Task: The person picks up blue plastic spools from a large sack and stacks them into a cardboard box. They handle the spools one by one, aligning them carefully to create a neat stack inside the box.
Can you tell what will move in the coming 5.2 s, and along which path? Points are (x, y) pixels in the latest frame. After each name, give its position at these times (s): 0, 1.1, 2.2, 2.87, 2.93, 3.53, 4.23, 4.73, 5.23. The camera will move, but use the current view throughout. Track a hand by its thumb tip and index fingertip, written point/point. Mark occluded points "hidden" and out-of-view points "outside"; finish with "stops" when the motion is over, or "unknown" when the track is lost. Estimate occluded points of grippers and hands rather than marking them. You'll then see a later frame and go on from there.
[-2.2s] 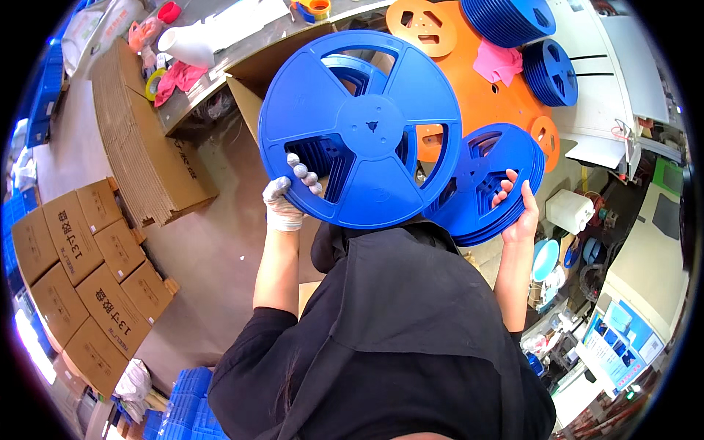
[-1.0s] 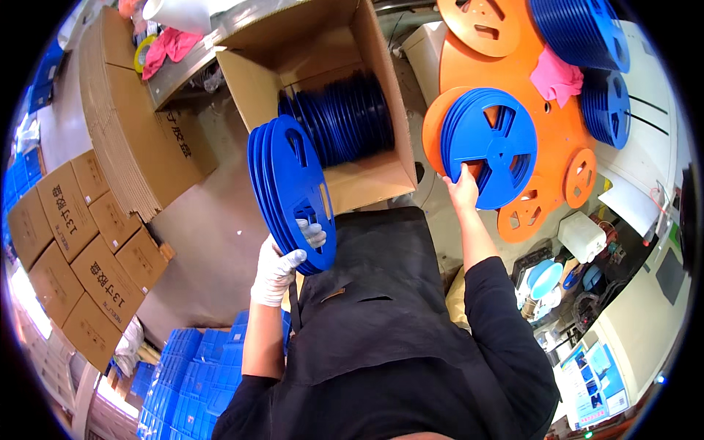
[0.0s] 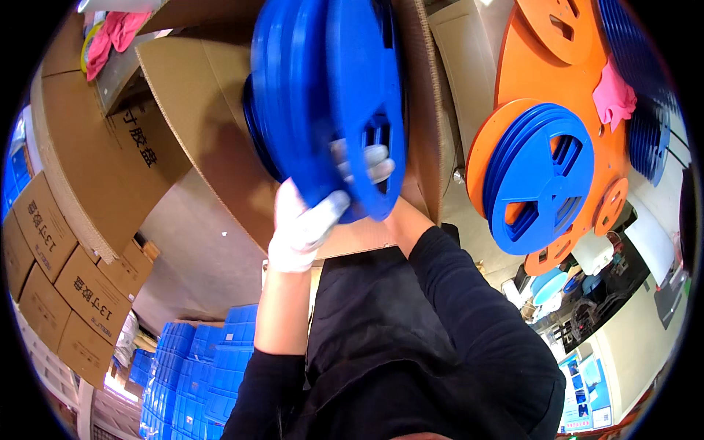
small bunch of blue spools: (330, 104) (275, 127) (295, 131) (280, 134) (283, 130) (283, 133) (291, 146) stops
long row of blue spools: hidden (354, 109) (374, 113) (351, 117) (355, 113) (357, 111) (354, 124) stops
left hand: (348, 198)/(351, 140) (318, 143)/(300, 130) (347, 143)/(331, 148) (298, 113)/(274, 99) (309, 126)/(283, 111) (325, 183)/(298, 164) (333, 188)/(310, 166) (332, 213)/(312, 190) (344, 242)/(324, 216)
right hand: (346, 158)/(361, 135) (346, 145)/(345, 111) (386, 144)/(397, 129) (330, 117)/(331, 87) (339, 119)/(339, 89) (368, 146)/(376, 112) (379, 131)/(380, 97) (455, 227)/(473, 207) (480, 210)/(495, 192)

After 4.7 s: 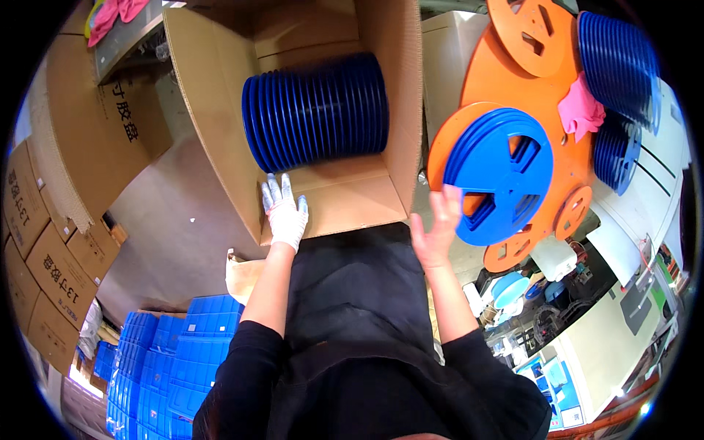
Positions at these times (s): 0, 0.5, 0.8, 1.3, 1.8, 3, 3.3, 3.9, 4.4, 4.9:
short stack of blue spools: (500, 176) (497, 172) (545, 193) (553, 249) (559, 251) (540, 317) (552, 302) (577, 289) (582, 283) (550, 345)
blue plastic spool: hidden hidden hidden hidden hidden (462, 403) (472, 382) (151, 418) (174, 415) outside
left hand: (301, 197)/(284, 174) (311, 224)/(294, 196) (313, 228)/(293, 200) (301, 202)/(283, 159) (287, 289)/(255, 234) (379, 437)/(509, 365) (389, 422)/(522, 342) outside/(201, 357) (147, 434)/(276, 359) outside
right hand: (416, 213)/(433, 193) (441, 203)/(456, 187) (544, 219)/(545, 211) (579, 347)/(583, 328) (581, 363)/(589, 345) (574, 373)/(570, 344) (577, 373)/(577, 346) (575, 388)/(585, 376) (586, 392)/(597, 376) (561, 417)/(573, 363)

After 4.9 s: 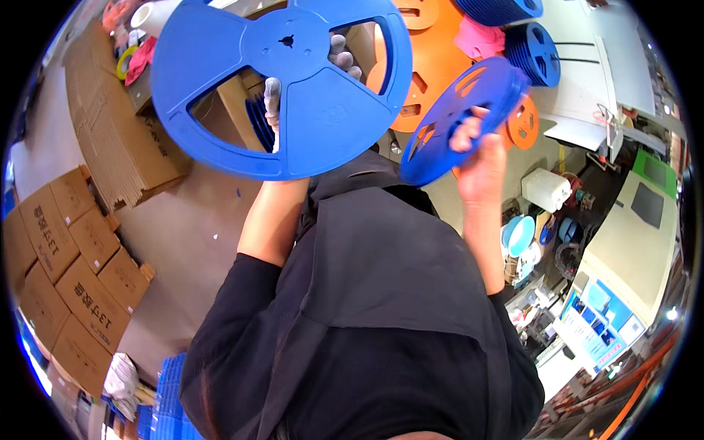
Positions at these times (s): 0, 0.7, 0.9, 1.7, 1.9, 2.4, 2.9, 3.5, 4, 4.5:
short stack of blue spools: (462, 121) (391, 112) (385, 165) (424, 116) (416, 119) (419, 126) (419, 150) (422, 164) stops
blue plastic spool: (284, 55) (309, 21) (303, 11) (274, 27) (267, 40) (262, 75) (300, 58) (305, 54) (305, 53) (315, 63)
left hand: (267, 88)/(340, 44) (331, 54)/(379, 8) (316, 44)/(365, 2) (262, 51)/(304, 15) (259, 69)/(299, 33) (272, 86)/(285, 81) (308, 62)/(307, 64) (313, 55)/(313, 57) (309, 52)/(312, 55) (311, 63)/(317, 64)
right hand: (497, 134)/(475, 110) (404, 64)/(399, 67) (358, 95)/(386, 68) (470, 103)/(451, 104) (464, 121)/(448, 121) (465, 135)/(452, 139) (466, 168)/(453, 170) (464, 184)/(453, 183) stops

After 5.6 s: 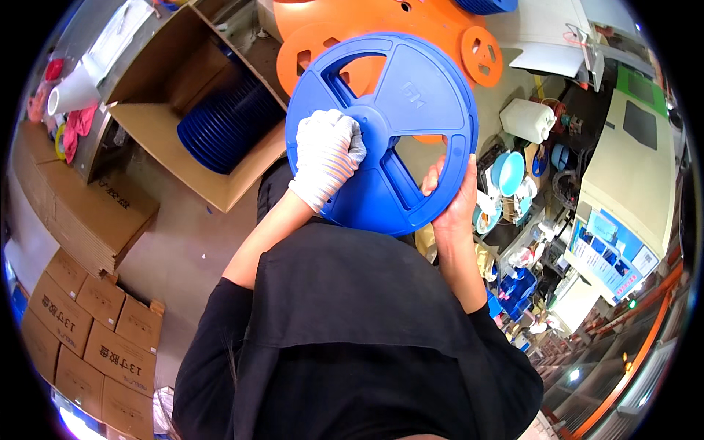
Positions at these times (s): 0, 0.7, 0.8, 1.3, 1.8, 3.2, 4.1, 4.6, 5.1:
short stack of blue spools: (381, 132) (431, 130) (431, 130) (427, 134) (410, 134) (374, 119) (415, 112) (427, 91) (422, 88)
blue plastic spool: hidden hidden hidden hidden hidden hidden (179, 130) (169, 151) (143, 165)
left hand: (351, 135)/(351, 133) (399, 136)/(400, 124) (396, 133)/(396, 125) (388, 136)/(391, 133) (418, 213)/(433, 166) (358, 121)/(314, 89) (202, 123)/(257, 82) (188, 142)/(248, 93) (149, 182)/(199, 117)
right hand: (477, 154)/(445, 137) (510, 174)/(479, 167) (506, 176)/(476, 167) (513, 180)/(480, 173) (505, 174)/(489, 149) (470, 126)/(424, 115) (507, 149)/(483, 124) (515, 158)/(501, 129) (512, 162)/(503, 134)

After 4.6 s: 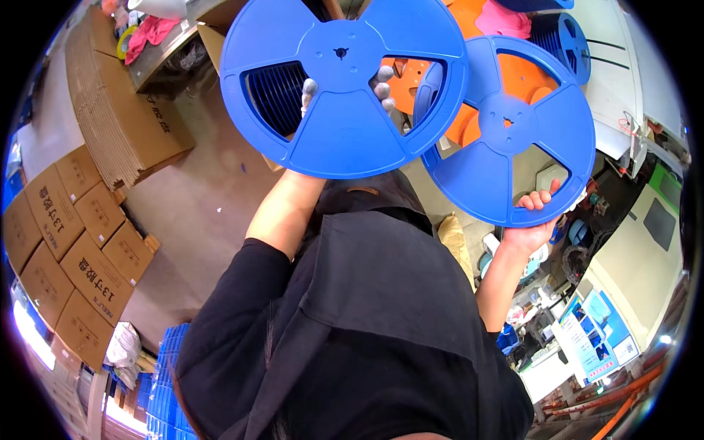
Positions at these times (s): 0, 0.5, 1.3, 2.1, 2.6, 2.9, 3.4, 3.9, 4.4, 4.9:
short stack of blue spools: (507, 129) (508, 124) (445, 99) (403, 131) (369, 61) (307, 29) (309, 1) (317, 14) (331, 5) hidden
blue plastic spool: (343, 64) (346, 53) (397, 85) (406, 125) (371, 51) (310, 26) outside (312, 16) (325, 6) hidden
left hand: (308, 77)/(378, 63) (250, 94)/(324, 61) (400, 87)/(416, 73) (357, 118)/(406, 98) (322, 84)/(376, 72) (305, 63)/(316, 59) (313, 32)/(313, 31) (303, 52)/(310, 57) (280, 134)/(284, 138) (307, 223)/(302, 223)
right hand: (559, 207)/(555, 180) (557, 209)/(557, 184) (439, 154)/(439, 108) (522, 145)/(517, 125) (491, 115)/(483, 102) (473, 115)/(466, 108) (449, 137)/(444, 134) (435, 130)/(432, 129) (488, 45)/(488, 43) outside

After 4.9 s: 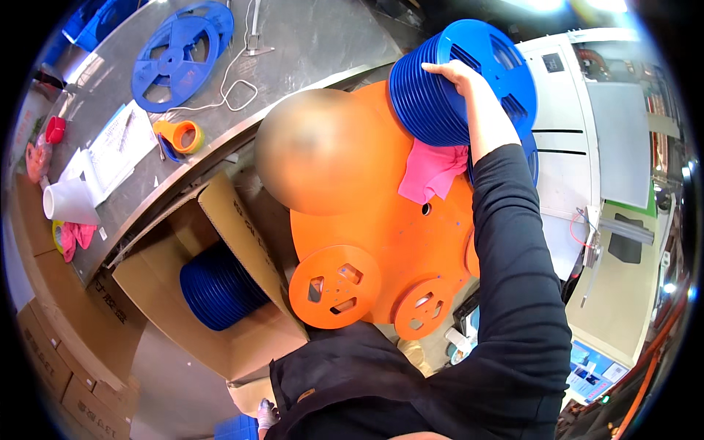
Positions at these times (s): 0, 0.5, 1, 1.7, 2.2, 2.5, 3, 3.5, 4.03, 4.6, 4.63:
thick stack of blue spools: (479, 79) (479, 83) (476, 199) (380, 386) (412, 381) (423, 379) (425, 375) (422, 376) (419, 384) (421, 389) (422, 390)
blue plastic spool: hidden hidden hidden hidden hidden (381, 394) (334, 394) (242, 410) (275, 411) (337, 421) (322, 416)
left hand: (273, 402)/(269, 400) (266, 386)/(265, 380) (231, 360)/(235, 368) (243, 377)/(239, 367) (321, 423)/(344, 422) (304, 417)/(320, 414) (265, 428)/(271, 409) (246, 422)/(240, 414) (310, 430)/(307, 436) outside/(300, 422) (281, 437)/(286, 417)
right hand: (421, 66)/(440, 68) (412, 97)/(422, 91) (451, 246)/(446, 231) outside (487, 430)/(473, 419) (479, 410)/(465, 394) (473, 414)/(462, 403) (476, 438)/(466, 428) outside (479, 417)/(461, 408) (475, 417)/(458, 408)

